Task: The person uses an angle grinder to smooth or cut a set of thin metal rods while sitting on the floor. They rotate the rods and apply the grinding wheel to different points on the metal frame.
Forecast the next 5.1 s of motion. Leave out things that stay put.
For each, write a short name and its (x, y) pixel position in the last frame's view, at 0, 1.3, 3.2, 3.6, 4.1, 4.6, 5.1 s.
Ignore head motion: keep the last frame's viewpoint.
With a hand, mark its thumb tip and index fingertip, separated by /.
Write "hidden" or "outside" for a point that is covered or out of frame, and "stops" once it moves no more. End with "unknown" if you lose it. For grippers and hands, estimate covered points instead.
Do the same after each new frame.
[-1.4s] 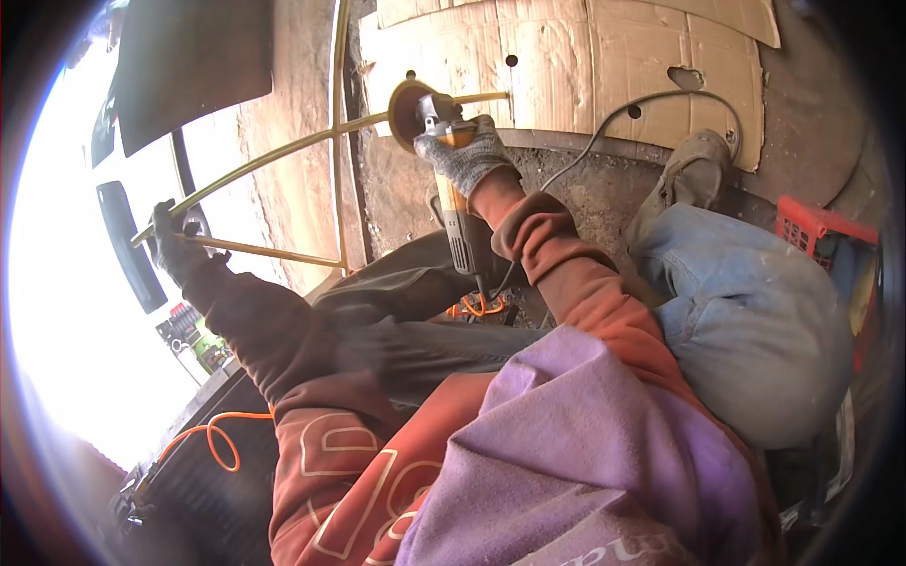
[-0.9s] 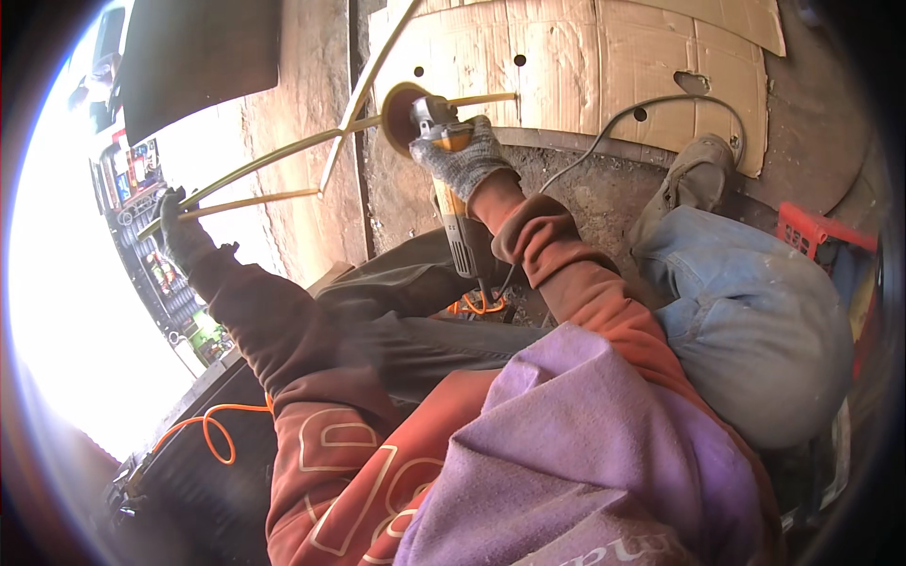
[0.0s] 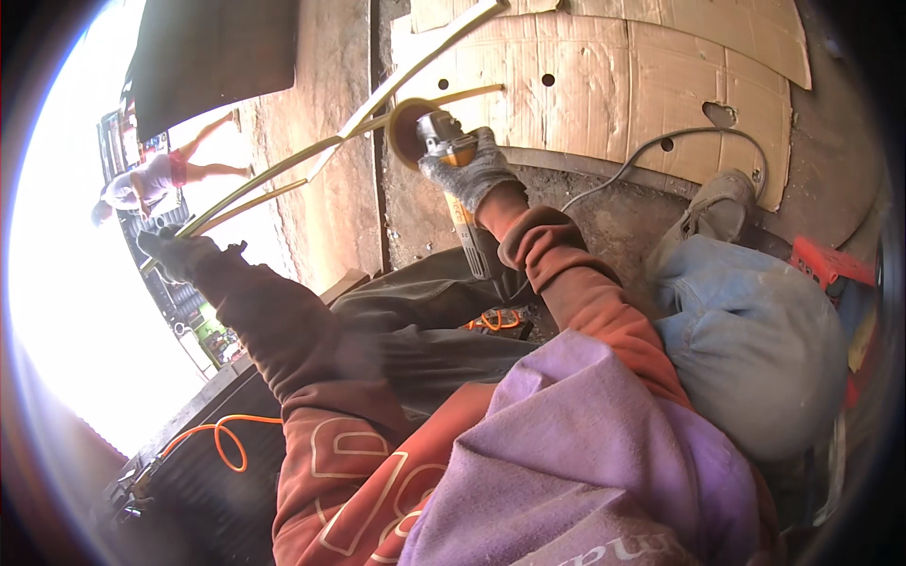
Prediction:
yellow and grey angle grinder: (456, 191) (462, 188) (459, 189) (507, 160) (492, 164) (484, 172) (471, 184)
left hand: (143, 236)/(168, 228) (155, 242)/(169, 216) (187, 211)/(168, 207) (184, 207)/(169, 200) (157, 200)/(138, 195) (187, 189)/(186, 197) (186, 206)/(186, 216)
right hand: (431, 168)/(461, 139) (429, 154)/(459, 133) (424, 155)/(453, 133) (484, 118)/(524, 115) (463, 112)/(492, 109) (454, 133)/(480, 119) (441, 154)/(466, 131)

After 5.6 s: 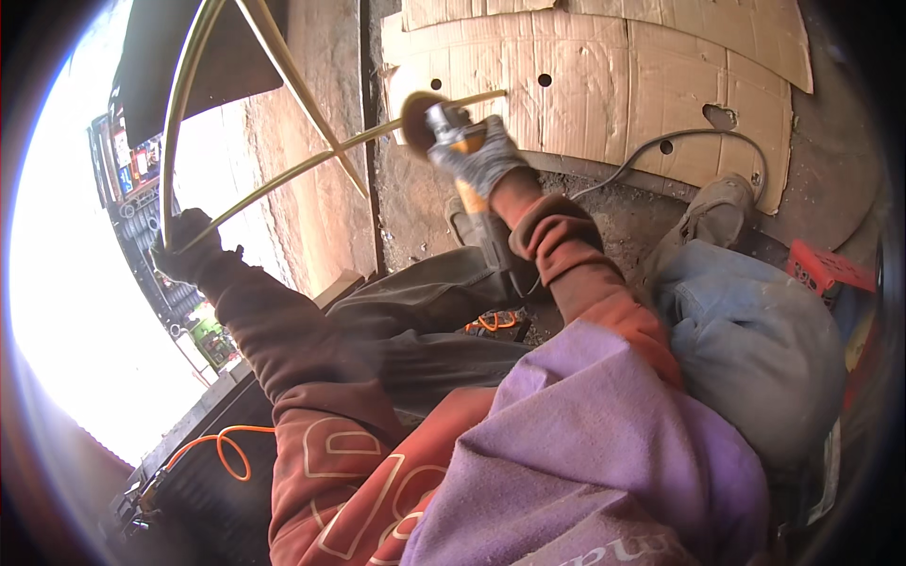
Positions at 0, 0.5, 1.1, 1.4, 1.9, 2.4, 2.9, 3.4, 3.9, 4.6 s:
yellow and grey angle grinder: (469, 187) (514, 165) (508, 160) (514, 173) (481, 186) (483, 186) (496, 179) (501, 171) (490, 182) (504, 181)
brass-coloured metal rod frame: (338, 149) (345, 139) (345, 137) (338, 139) (346, 128) (341, 133) (340, 138) (344, 96) (339, 124) (341, 148)
left hand: (158, 243)/(161, 242) (183, 211)/(189, 207) (181, 213)/(182, 202) (175, 223)/(181, 207) (175, 216)/(178, 202) (176, 212)/(180, 202) (177, 226)/(184, 211) (159, 154)/(161, 141) (155, 198)/(162, 195) (189, 223)/(200, 232)
right hand: (435, 144)/(457, 128) (493, 129)/(537, 120) (488, 121)/(533, 113) (489, 132)/(525, 126) (453, 149)/(483, 131) (452, 143)/(480, 129) (471, 140)/(504, 128) (477, 127)/(509, 119) (473, 126)/(489, 125) (488, 139)/(524, 131)

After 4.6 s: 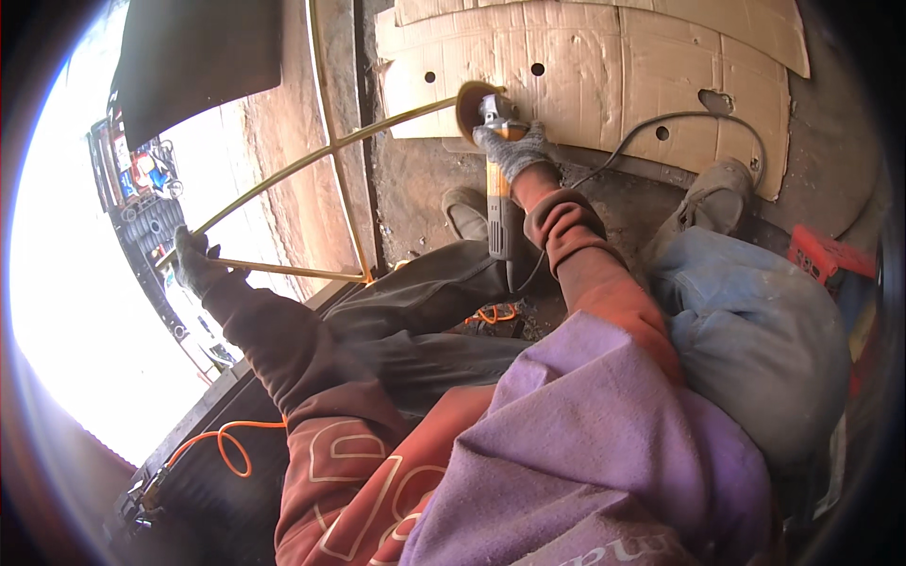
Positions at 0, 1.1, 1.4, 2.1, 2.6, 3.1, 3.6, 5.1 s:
yellow and grey angle grinder: (497, 173) (503, 170) (477, 186) (492, 175) (510, 172) (486, 174) (488, 184) (478, 194)
brass-coloured metal rod frame: (331, 147) (340, 145) (340, 148) (341, 151) (342, 156) (340, 122) (337, 144) (338, 145)
left hand: (183, 229)/(194, 237) (187, 222)/(180, 215) (187, 232)/(179, 225) (154, 237)/(165, 210) (181, 219)/(170, 219) (124, 185)/(129, 172) (144, 223)/(157, 223) (167, 249)/(168, 233)
right hand: (479, 131)/(515, 122) (479, 113)/(515, 116) (452, 154)/(480, 136) (468, 136)/(508, 120) (487, 136)/(532, 123) (464, 120)/(493, 111) (462, 141)/(491, 128) (453, 157)/(480, 136)

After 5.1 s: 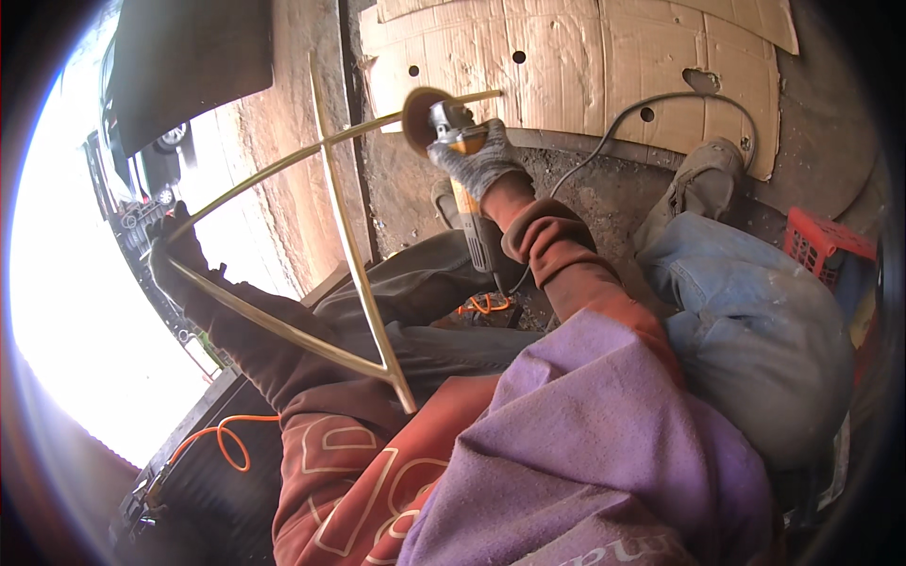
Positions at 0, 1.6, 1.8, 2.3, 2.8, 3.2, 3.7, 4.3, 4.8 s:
yellow and grey angle grinder: (466, 184) (498, 175) (465, 184) (456, 180) (446, 183) (456, 178) (459, 191) (467, 188) (479, 184)
brass-coloured metal rod frame: (326, 141) (335, 147) (336, 146) (327, 107) (325, 87) (324, 90) (324, 142) (328, 147) (326, 153)
left hand: (162, 250)/(163, 235) (184, 234)/(191, 227) (179, 236)/(185, 228) (146, 180)/(153, 172) (147, 149)/(150, 143) (138, 154)/(143, 149) (157, 222)/(159, 220) (170, 229)/(175, 227) (172, 233)/(177, 233)
right hand: (439, 148)/(466, 126) (459, 140)/(487, 123) (446, 145)/(474, 125) (438, 119)/(464, 111) (444, 110)/(454, 111) (435, 120)/(462, 109) (466, 117)/(456, 123) (438, 143)/(469, 126) (454, 137)/(485, 124)

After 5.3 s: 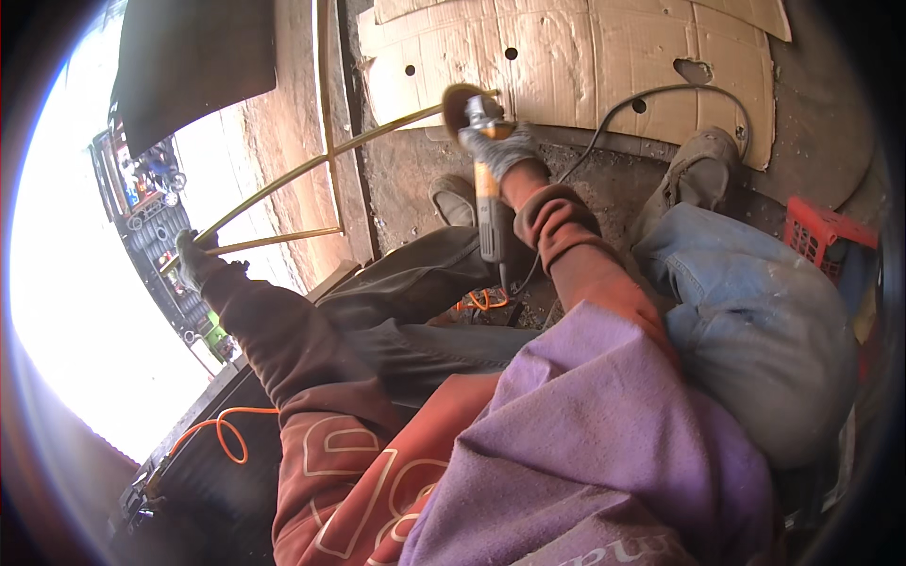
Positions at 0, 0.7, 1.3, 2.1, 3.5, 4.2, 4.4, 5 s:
yellow and grey angle grinder: (487, 174) (452, 196) (473, 183) outside hidden hidden hidden hidden
brass-coloured metal rod frame: (330, 154) (326, 166) (334, 162) (328, 170) (205, 59) outside outside (604, 10)
left hand: (185, 230)/(198, 235) (184, 248)/(183, 240) (183, 237)/(188, 227) (123, 243)/(129, 226) (110, 287)/(111, 260) (265, 115)/(306, 107) (321, 89)/(361, 98) (529, 81)/(552, 112)
right hand: (461, 129)/(487, 123) (423, 145)/(446, 132) (449, 131)/(466, 126) unknown

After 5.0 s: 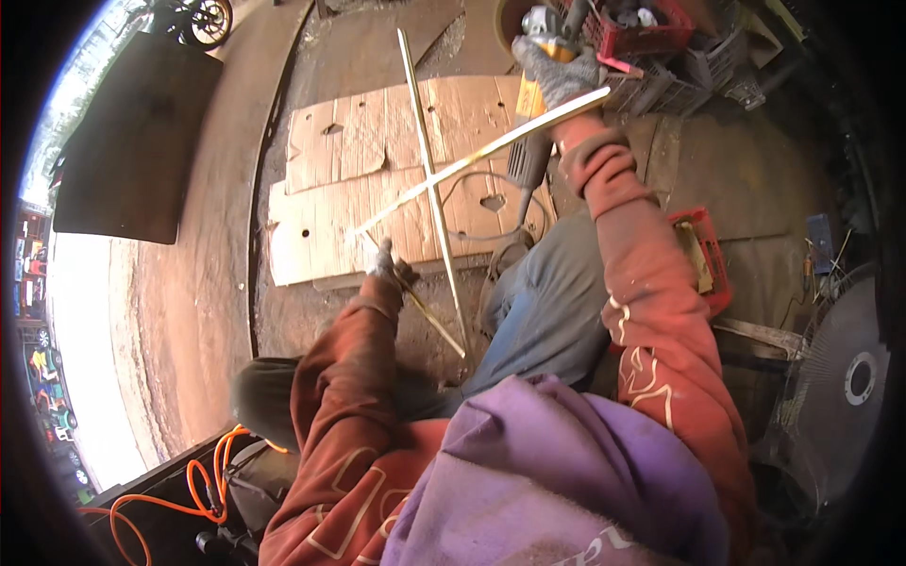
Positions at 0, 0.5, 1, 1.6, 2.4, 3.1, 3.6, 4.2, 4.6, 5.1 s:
yellow and grey angle grinder: hidden hidden hidden hidden (488, 86) (530, 64) (569, 85) (561, 86) (509, 141) (441, 270)
brass-coloured metal rod frame: (432, 180) (421, 176) (405, 173) (422, 263) (271, 150) (259, 189) (277, 176) (289, 167) (294, 173) (281, 193)
left hand: (384, 238)/(400, 260) (399, 250)/(409, 262) (363, 238)/(387, 249) (454, 251)/(447, 271) (264, 122)/(288, 148) (91, 144)/(108, 133) (109, 107)/(138, 114) (123, 74)/(150, 84) (136, 53)/(166, 64) (131, 115)/(161, 131)

